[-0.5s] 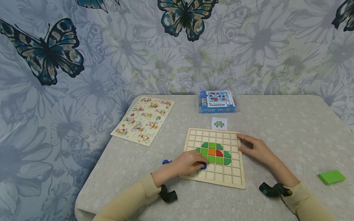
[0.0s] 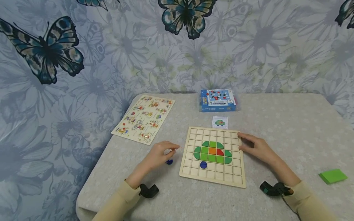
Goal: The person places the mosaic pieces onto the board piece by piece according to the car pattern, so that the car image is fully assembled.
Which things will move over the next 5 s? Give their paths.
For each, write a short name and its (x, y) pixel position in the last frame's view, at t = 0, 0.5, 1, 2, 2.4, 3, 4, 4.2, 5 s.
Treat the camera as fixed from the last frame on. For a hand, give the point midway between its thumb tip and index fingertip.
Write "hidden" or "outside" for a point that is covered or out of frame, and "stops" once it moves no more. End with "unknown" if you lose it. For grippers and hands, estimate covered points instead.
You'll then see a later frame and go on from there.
blue semicircle mosaic piece: (166, 160) (166, 160) (188, 153) (221, 165) (220, 166) (220, 166) hidden hidden hidden
blue semicircle mosaic piece: (170, 162) (170, 162) (170, 162) (170, 162) (170, 162) (171, 162) (222, 168) (222, 170) (222, 171)
left hand: (174, 150) (162, 160) (186, 152) (220, 166) (211, 161) (167, 162) (219, 169) stops

